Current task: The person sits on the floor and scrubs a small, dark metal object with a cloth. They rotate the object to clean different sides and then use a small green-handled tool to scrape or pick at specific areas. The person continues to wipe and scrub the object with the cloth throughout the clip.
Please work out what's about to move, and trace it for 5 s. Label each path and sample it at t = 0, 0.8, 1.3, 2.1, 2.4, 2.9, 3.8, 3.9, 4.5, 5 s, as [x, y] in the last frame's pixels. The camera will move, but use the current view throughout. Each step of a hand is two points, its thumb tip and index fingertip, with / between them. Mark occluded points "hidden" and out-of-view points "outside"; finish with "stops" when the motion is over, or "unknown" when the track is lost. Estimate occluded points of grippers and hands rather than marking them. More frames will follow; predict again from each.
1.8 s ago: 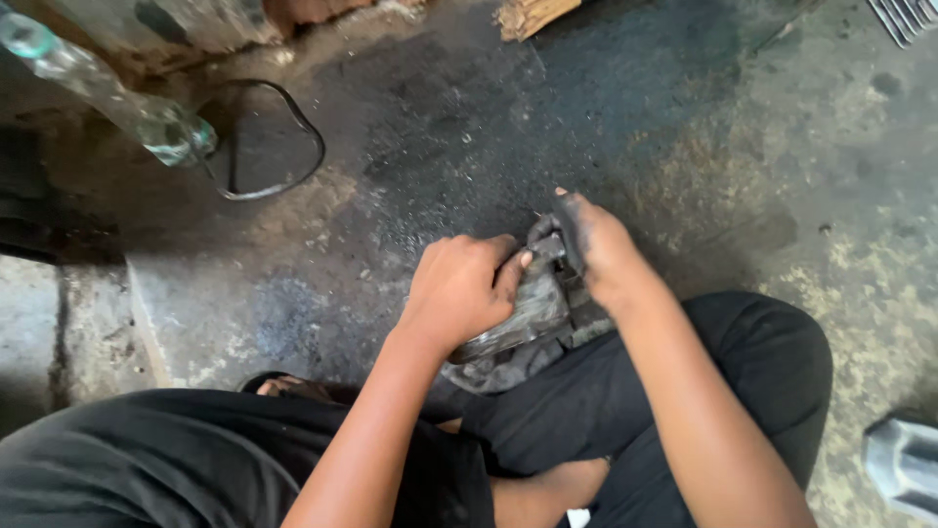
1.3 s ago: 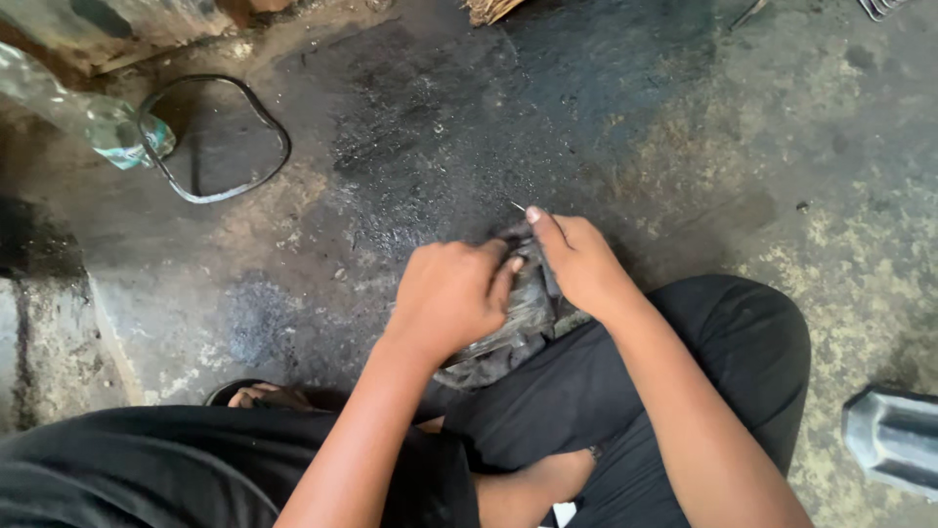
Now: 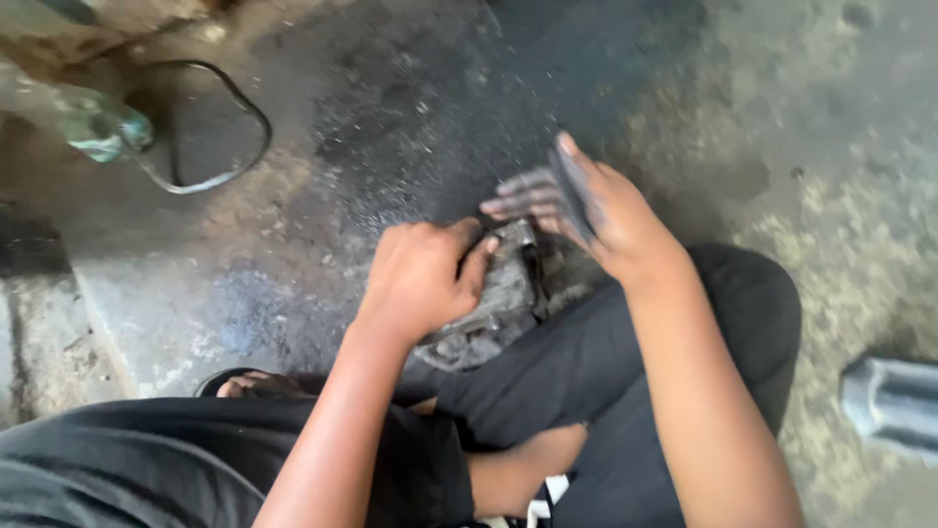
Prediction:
grey metal engine cover: [492, 283] [494, 294] [492, 298] [496, 304] [489, 299] [489, 303] [466, 254] [470, 256] [470, 262] [475, 265]
dark folded abrasive cloth: [572, 194] [520, 228] [583, 219] [515, 228] [620, 185] [595, 198] [550, 223] [550, 224] [531, 213] [529, 208]
left hand: [492, 243]/[478, 242] [497, 256]/[479, 258] [495, 264]/[477, 264] [502, 265]/[484, 265] [499, 262]/[475, 267] [498, 263]/[472, 266] [463, 218]/[445, 206] [467, 219]/[447, 215] [476, 226]/[447, 239] [457, 243]/[452, 241]
right hand: [568, 141]/[516, 190] [513, 200]/[531, 245] [581, 163]/[537, 215] [497, 180]/[515, 231] [638, 129]/[591, 176] [606, 139]/[562, 186] [541, 204]/[525, 210] [537, 206]/[524, 209] [531, 215]/[535, 213] [525, 232]/[518, 194]

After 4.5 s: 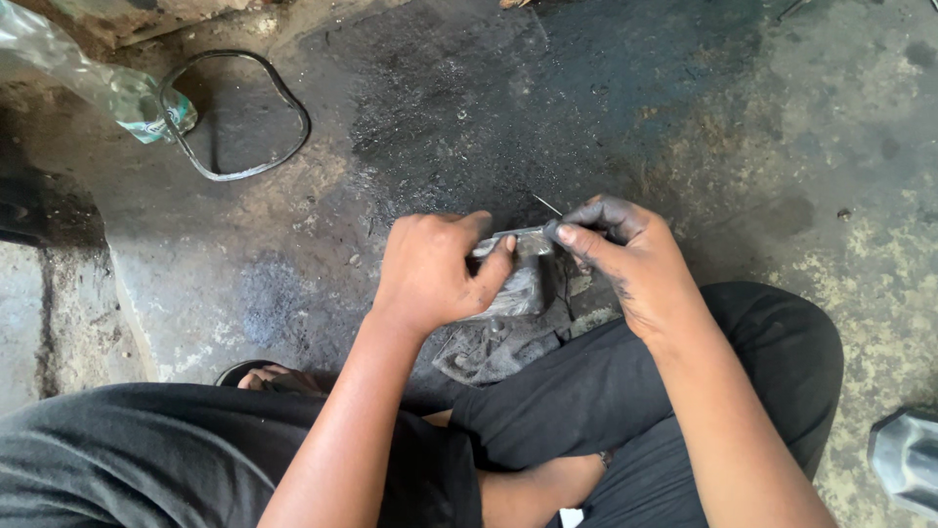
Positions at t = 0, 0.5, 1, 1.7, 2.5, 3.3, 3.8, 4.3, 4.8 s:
grey metal engine cover: [498, 279] [504, 283] [513, 294] [515, 278] [522, 293] [512, 280] stops
dark folded abrasive cloth: [564, 233] [563, 228] [533, 250] [618, 227] [561, 221] [594, 215] [570, 237] [588, 229] [563, 237]
left hand: [508, 243]/[476, 253] [487, 259]/[481, 256] [504, 270]/[498, 268] [503, 247]/[489, 252] [548, 283]/[522, 274] [504, 252]/[486, 254] [506, 259]/[488, 260] [501, 252]/[483, 254] [499, 248]/[482, 249]
right hand: [565, 235]/[568, 234] [557, 253]/[553, 213] [538, 260]/[544, 260] [622, 172]/[591, 202] [555, 194]/[567, 235] [595, 211]/[588, 211] [557, 244]/[536, 235] [584, 205]/[582, 214] [570, 239]/[555, 217]

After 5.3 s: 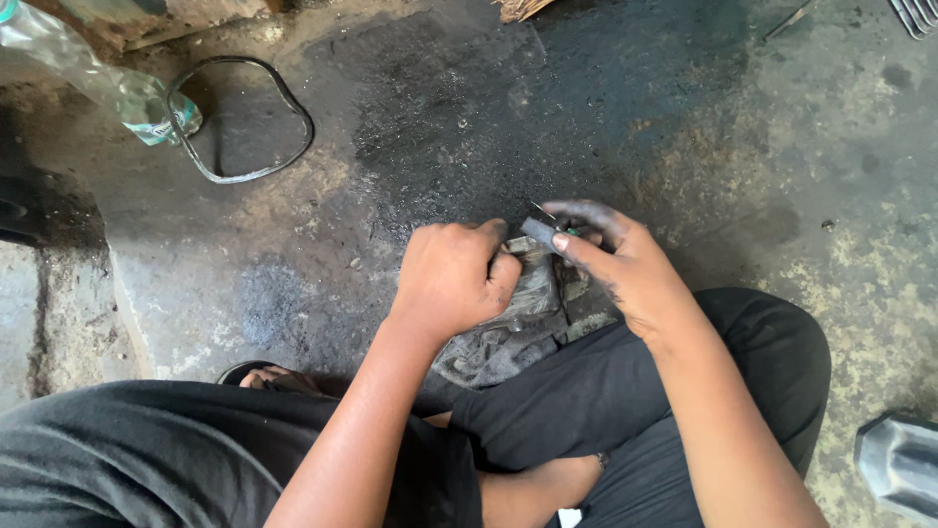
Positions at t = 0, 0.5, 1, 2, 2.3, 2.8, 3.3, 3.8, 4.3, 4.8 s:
grey metal engine cover: [514, 287] [536, 302] [526, 292] [529, 296] [529, 295] [529, 296] [522, 296] [528, 290] [530, 296] [527, 289]
dark folded abrasive cloth: [544, 236] [553, 221] [579, 241] [590, 205] [584, 235] [580, 253] [628, 217] [591, 235] [560, 273] [617, 224]
left hand: [503, 255]/[488, 257] [530, 270]/[514, 261] [520, 260]/[499, 258] [520, 261]/[500, 257] [524, 259]/[505, 257] [526, 259]/[502, 260] [521, 265]/[499, 253] [527, 260]/[507, 252] [518, 252]/[496, 261] [515, 253]/[497, 255]
right hand: [555, 246]/[546, 212] [555, 225]/[544, 226] [584, 225]/[558, 229] [600, 187]/[581, 189] [595, 237]/[603, 238] [565, 243]/[588, 242] [616, 214]/[636, 213] [590, 230]/[604, 243] [555, 271]/[558, 271] [618, 219]/[619, 228]

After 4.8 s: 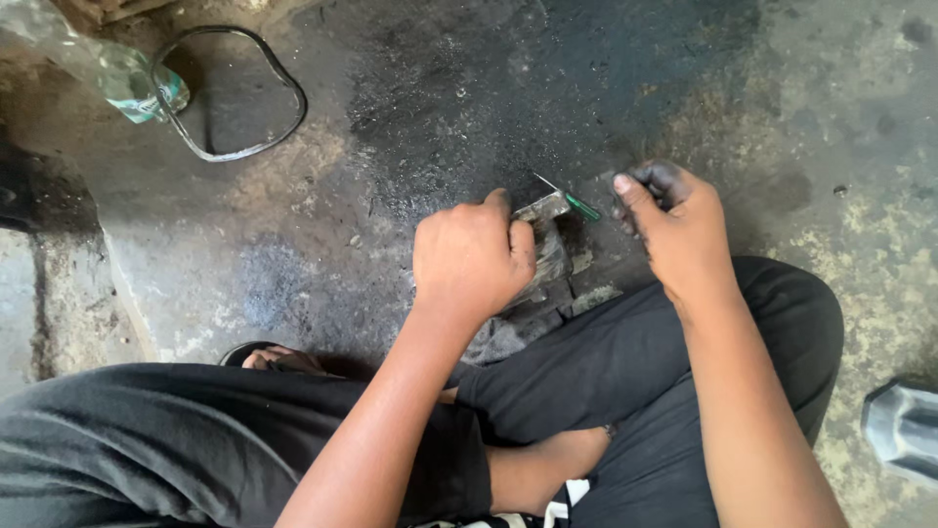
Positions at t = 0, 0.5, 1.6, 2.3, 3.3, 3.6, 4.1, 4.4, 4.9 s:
grey metal engine cover: [528, 260] [527, 259] [517, 256] [506, 267] [516, 270] [526, 280] [535, 288] [534, 290] [520, 296]
dark folded abrasive cloth: [619, 192] [553, 221] [544, 209] [617, 185] [552, 233] [537, 223] [612, 185] [591, 246] [546, 238]
left hand: [516, 223]/[497, 226] [521, 218]/[499, 221] [501, 214]/[489, 229] [488, 222]/[479, 229] [513, 219]/[488, 245] [519, 222]/[502, 244] [529, 232]/[504, 258] [530, 230]/[511, 253] [496, 193]/[480, 245]
right hand: [620, 187]/[621, 196] [552, 214]/[571, 213] [536, 213]/[536, 205] [623, 173]/[616, 176] [562, 223]/[531, 209] [538, 213]/[536, 237] [621, 143]/[582, 188] [589, 218]/[556, 232] [555, 239]/[566, 274]

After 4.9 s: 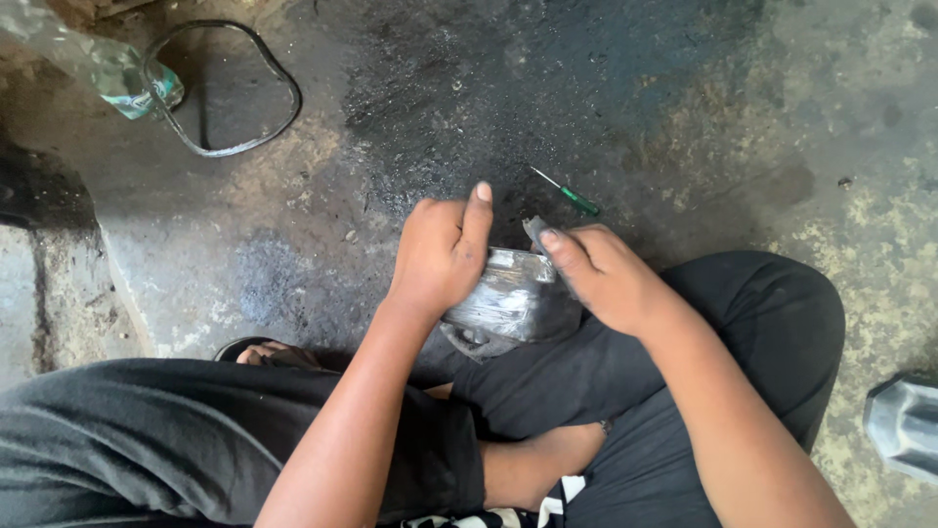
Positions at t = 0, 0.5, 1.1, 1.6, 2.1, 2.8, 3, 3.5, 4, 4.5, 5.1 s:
grey metal engine cover: [510, 293] [530, 307] [531, 295] [542, 307] [534, 270] [514, 253] [521, 249] [504, 263] [492, 218] [546, 203] [501, 231]
dark folded abrasive cloth: [538, 235] [536, 250] [577, 250] [542, 235] [643, 145] [576, 170] [566, 161] [634, 139] [585, 151] [567, 134] [655, 136]
left hand: [486, 188]/[471, 241] [526, 244]/[512, 270] [513, 222]/[502, 255] [530, 240]/[514, 267] [510, 213]/[494, 247] [442, 170]/[438, 223] [444, 154]/[444, 219] [464, 158]/[444, 221] [369, 133]/[409, 178] [541, 165]/[514, 221] [427, 154]/[433, 209]
right hand: [547, 235]/[560, 271] [530, 215]/[559, 258] [571, 212]/[542, 243] [538, 220]/[566, 259] [662, 84]/[617, 141] [578, 130]/[557, 175] [583, 120]/[560, 177] [659, 85]/[621, 146] [612, 98]/[578, 149] [598, 98]/[571, 128] [710, 77]/[646, 142]

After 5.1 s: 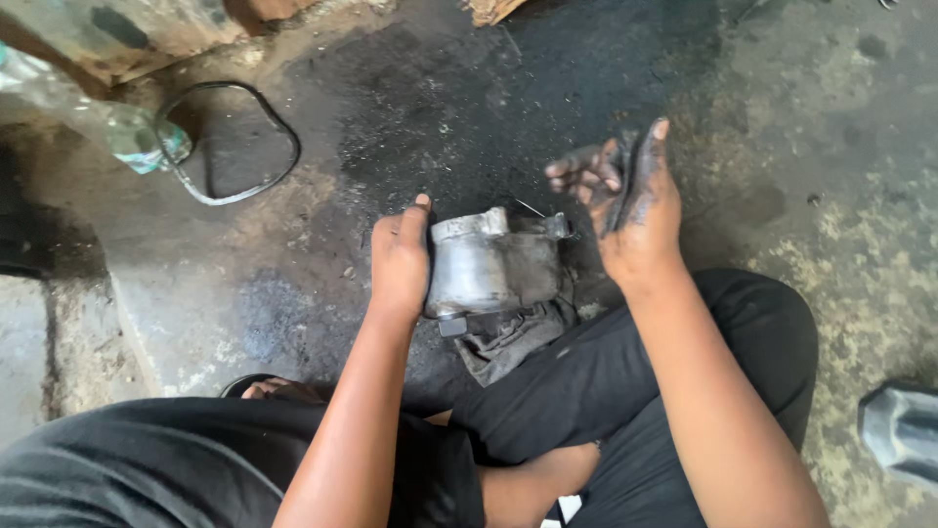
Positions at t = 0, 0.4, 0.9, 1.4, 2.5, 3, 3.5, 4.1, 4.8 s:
grey metal engine cover: [492, 267] [505, 261] [525, 273] [512, 276] [523, 285] [511, 279] [515, 282] [530, 279] [512, 312]
dark folded abrasive cloth: [626, 176] [595, 171] [583, 199] [521, 220] [607, 210] [528, 217] [527, 221] [540, 231] [732, 104]
left hand: [420, 199]/[428, 249] [412, 199]/[442, 207] [508, 216]/[481, 262] [496, 210]/[481, 253] [502, 218]/[479, 256] [481, 206]/[474, 253] [500, 212]/[485, 247] [516, 221]/[492, 255] [527, 277]/[490, 293]
right hand: [670, 123]/[619, 182] [624, 136]/[587, 190] [600, 150]/[568, 210] [538, 193]/[529, 202] [621, 143]/[582, 202] [541, 179]/[528, 221] [532, 188]/[548, 235] [535, 155]/[550, 201] [742, 69]/[698, 118]

